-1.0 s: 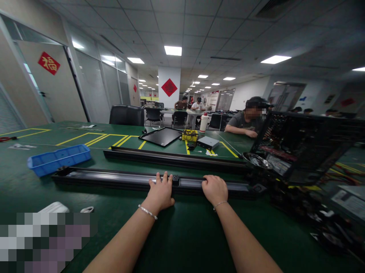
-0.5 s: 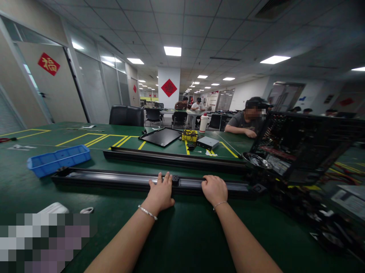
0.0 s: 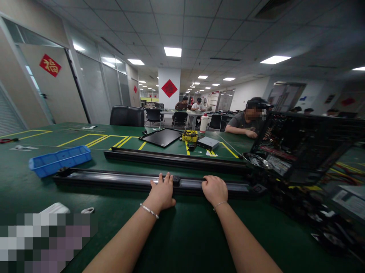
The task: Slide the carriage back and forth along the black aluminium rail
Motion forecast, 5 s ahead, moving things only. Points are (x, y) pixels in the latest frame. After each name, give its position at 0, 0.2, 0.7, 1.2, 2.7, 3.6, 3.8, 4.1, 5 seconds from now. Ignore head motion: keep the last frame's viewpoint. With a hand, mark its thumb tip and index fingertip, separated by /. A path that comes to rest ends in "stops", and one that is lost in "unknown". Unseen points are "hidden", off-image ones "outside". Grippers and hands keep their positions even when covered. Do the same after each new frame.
black wheeled carriage block: (177, 181) (177, 181) (177, 181) (177, 181) (181, 181) (180, 180) (181, 180) (183, 181) (189, 182)
left hand: (173, 202)/(174, 176) (174, 202)/(174, 176) (173, 202)/(173, 177) (174, 202)/(173, 176) (183, 194)/(177, 177) (172, 191)/(175, 176) stops
right hand: (206, 181)/(204, 179) (206, 181)/(203, 178) (206, 181)/(203, 179) (206, 181)/(204, 179) (206, 180)/(203, 175) (180, 195)/(175, 182) (180, 194)/(176, 183) (182, 193)/(178, 183) (194, 197)/(184, 184)

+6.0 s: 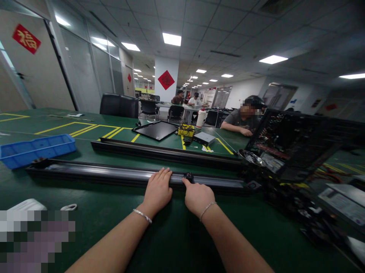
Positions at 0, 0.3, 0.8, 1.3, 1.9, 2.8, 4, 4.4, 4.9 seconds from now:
black wheeled carriage block: (189, 178) (191, 177) (192, 178) (193, 178) (193, 178) (194, 178) (197, 179) (198, 179) (203, 179)
right hand: (191, 191)/(184, 180) (192, 190)/(186, 180) (193, 189)/(186, 180) (194, 190)/(187, 180) (195, 190)/(188, 180) (196, 189)/(189, 181) (191, 192)/(188, 187) (191, 192)/(188, 187) (197, 190)/(195, 186)

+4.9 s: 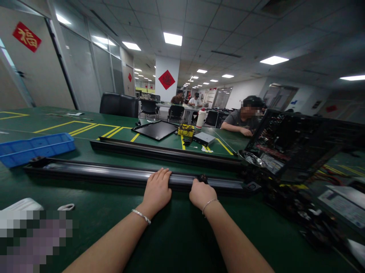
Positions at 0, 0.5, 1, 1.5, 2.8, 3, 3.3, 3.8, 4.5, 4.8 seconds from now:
black wheeled carriage block: (202, 180) (203, 179) (203, 181) (206, 180) (208, 180) (210, 180) stops
right hand: (196, 190)/(194, 187) (195, 191)/(194, 186) (187, 193)/(185, 187) (199, 190)/(197, 187) (187, 192)/(185, 170) (189, 192)/(185, 171) (190, 193)/(185, 171) stops

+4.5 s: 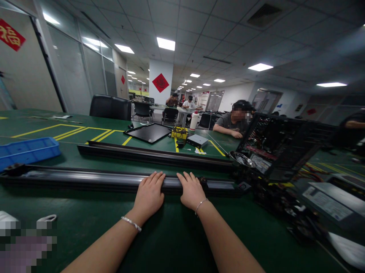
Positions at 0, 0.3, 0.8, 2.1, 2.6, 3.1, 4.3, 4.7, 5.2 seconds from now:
black wheeled carriage block: (203, 183) (204, 183) (206, 183) (210, 183) (211, 183) (215, 184) (218, 184) stops
right hand: (184, 196)/(178, 174) (185, 196)/(178, 174) (187, 196)/(180, 174) (190, 197)/(184, 174) (190, 198)/(186, 174) (190, 198)/(190, 174) (192, 198)/(193, 174) stops

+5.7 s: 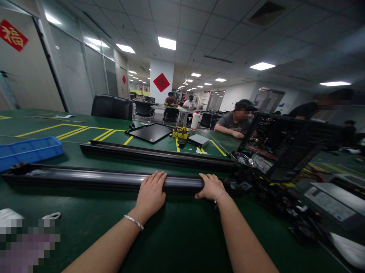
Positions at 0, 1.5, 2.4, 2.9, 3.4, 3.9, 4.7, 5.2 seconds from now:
black wheeled carriage block: (226, 184) (232, 182) (237, 183) (243, 183) (246, 182) (246, 182) (243, 185) (250, 185)
right hand: (196, 198)/(200, 174) (204, 198)/(208, 174) (210, 181)/(216, 176) (217, 179)/(224, 174) (228, 177)/(229, 173) (230, 180)/(228, 176) (226, 179)/(224, 176) (238, 181)/(234, 177)

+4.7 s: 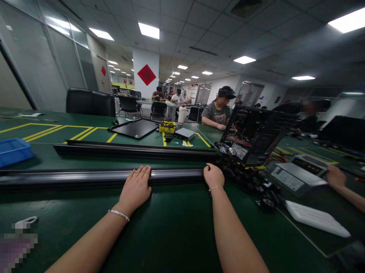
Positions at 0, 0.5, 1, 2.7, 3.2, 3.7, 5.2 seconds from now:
black wheeled carriage block: (221, 170) (228, 170) (232, 167) hidden hidden hidden hidden
left hand: (146, 184)/(150, 168) (146, 184)/(150, 167) (147, 184)/(151, 168) outside unknown
right hand: (207, 167)/(206, 164) (218, 167)/(215, 165) (222, 165)/(226, 159) (172, 170)/(171, 164) stops

